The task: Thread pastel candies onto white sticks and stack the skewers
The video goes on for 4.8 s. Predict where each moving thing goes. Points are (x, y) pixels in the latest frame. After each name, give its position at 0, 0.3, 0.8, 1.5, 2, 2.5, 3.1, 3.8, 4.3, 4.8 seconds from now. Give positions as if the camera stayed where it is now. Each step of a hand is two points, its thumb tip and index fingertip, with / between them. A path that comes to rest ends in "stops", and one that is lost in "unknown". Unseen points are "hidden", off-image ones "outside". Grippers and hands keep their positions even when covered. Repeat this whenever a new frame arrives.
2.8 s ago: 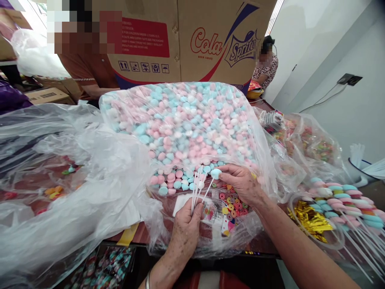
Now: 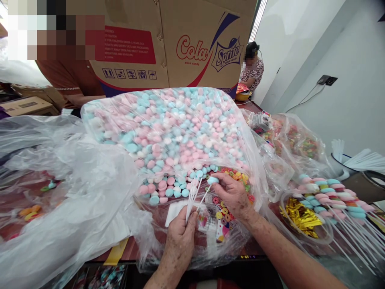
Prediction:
bunch of white sticks: (192, 198) (192, 199) (188, 203) (185, 201) (187, 203) (191, 203) (188, 201) (183, 200) stops
white skewer stick: (204, 197) (203, 197) (198, 194) (198, 193) (201, 194) (204, 197) (198, 198) (195, 195) stops
blue marshmallow candy: (213, 181) (210, 181) (196, 200) (196, 199) (199, 199) (202, 201) (197, 202) (194, 198) stops
green ring candy: hidden hidden hidden hidden (210, 178) (211, 179) (199, 194) (196, 192) stops
left hand: (197, 212)/(198, 219) (198, 211)/(199, 219) (196, 211)/(197, 219) (193, 209)/(195, 211) (195, 211)/(198, 212) (197, 211)/(202, 211) (195, 211)/(198, 215) (191, 209)/(194, 212) stops
right hand: (213, 184)/(208, 177) (211, 185)/(207, 177) (201, 201)/(190, 192) (211, 184)/(209, 186) (211, 182)/(209, 181) (212, 179)/(212, 177) (206, 196)/(195, 189) (207, 191)/(205, 194) (220, 177)/(215, 175) (212, 180)/(208, 181)

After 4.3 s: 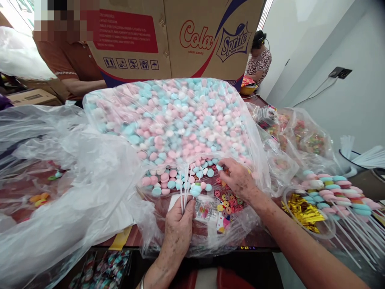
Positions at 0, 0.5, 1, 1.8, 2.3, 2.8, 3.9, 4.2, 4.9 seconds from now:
bunch of white sticks: (184, 190) (185, 190) (193, 193) (192, 193) (190, 191) (185, 191) (187, 192) stops
white skewer stick: (196, 187) (197, 187) (205, 187) (203, 188) (201, 189) (197, 188) (199, 188) stops
blue marshmallow candy: hidden hidden (215, 166) (209, 171) (204, 180) (199, 180) (202, 180) stops
small gummy ring candy: hidden hidden hidden hidden hidden hidden (210, 167) (210, 169) (205, 175)
right hand: (222, 171)/(217, 168) (214, 174)/(210, 174) (216, 166)/(217, 164) (211, 172)/(206, 165) (206, 185)/(196, 179) (218, 168)/(211, 168) (212, 169)/(210, 169) (211, 169)/(212, 168) (210, 179)/(200, 175)

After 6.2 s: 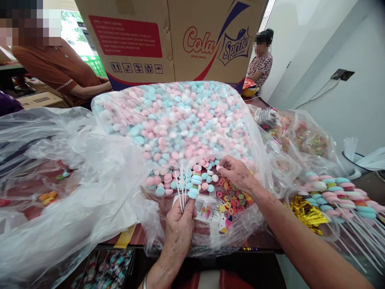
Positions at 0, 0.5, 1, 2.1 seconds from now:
bunch of white sticks: hidden (182, 191) hidden (195, 192)
white skewer stick: hidden (194, 188) hidden (205, 193)
blue marshmallow candy: hidden (193, 194) hidden (203, 197)
green ring candy: hidden (195, 187) hidden (205, 191)
blue marshmallow candy: hidden (197, 180) hidden (208, 186)
small gummy ring candy: hidden (198, 174) hidden (211, 180)
right hand: (219, 169)/(219, 170) (216, 176)/(215, 179) (218, 174)/(215, 174) (216, 177)/(207, 170)

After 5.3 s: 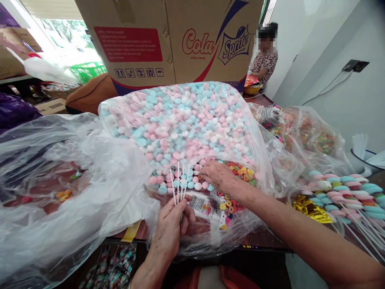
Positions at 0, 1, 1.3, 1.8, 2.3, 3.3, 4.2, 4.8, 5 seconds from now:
bunch of white sticks: (179, 186) (183, 189) (183, 190) (185, 188) (185, 188) (191, 193) (188, 194) (185, 191) (185, 192)
left hand: (188, 198)/(191, 200) (195, 200)/(195, 204) (195, 200)/(195, 203) (195, 201)/(194, 203) (195, 201)/(195, 203) (194, 207)/(195, 219) (192, 206)/(194, 220) (195, 201)/(196, 201) (195, 202)/(197, 203)

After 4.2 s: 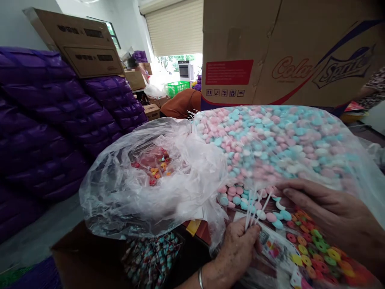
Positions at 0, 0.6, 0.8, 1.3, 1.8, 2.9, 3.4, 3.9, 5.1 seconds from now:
white and blue marshmallow candy: hidden hidden hidden hidden hidden (289, 198) (278, 202) (273, 208) (265, 211)
left hand: (256, 225)/(256, 242) (261, 221)/(257, 222) (262, 223)/(258, 225) (261, 221)/(256, 225) (257, 225)/(256, 238) (262, 225)/(260, 239) (260, 225)/(256, 243) (261, 225)/(258, 240) (259, 223)/(257, 223)
right hand: (282, 188)/(273, 186) (292, 205)/(284, 206) (286, 209)/(279, 208) (279, 198)/(272, 194) (280, 200)/(270, 196) (290, 198)/(281, 191) (279, 203)/(269, 193) (276, 210)/(263, 202) (293, 203)/(291, 204)

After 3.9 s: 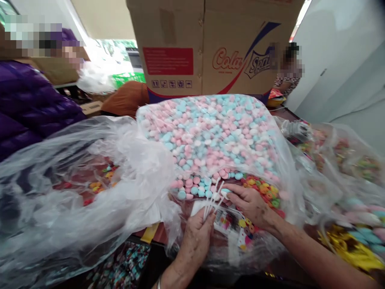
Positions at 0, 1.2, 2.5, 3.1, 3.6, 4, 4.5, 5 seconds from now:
bunch of white sticks: (210, 202) (206, 203) (215, 210) (215, 206) (202, 200) (201, 202) (202, 202) (209, 205)
white and blue marshmallow candy: (226, 193) (220, 198) (228, 206) (226, 204) (216, 197) (217, 197) (218, 198) (225, 201)
orange ring candy: hidden hidden (240, 187) (229, 197) (219, 191) (220, 190) (221, 191) (227, 195)
left hand: (216, 213)/(214, 228) (215, 212)/(216, 211) (220, 217)/(224, 222) (219, 215)/(222, 221) (215, 210)/(213, 211) (214, 210)/(213, 213) (215, 210)/(213, 213) (216, 214)/(218, 221)
right hand: (227, 195)/(219, 191) (244, 183)/(243, 184) (239, 187)/(240, 185) (233, 199)/(227, 196) (235, 189)/(231, 191) (230, 190)/(227, 191) (228, 193)/(221, 195) (236, 180)/(231, 176)

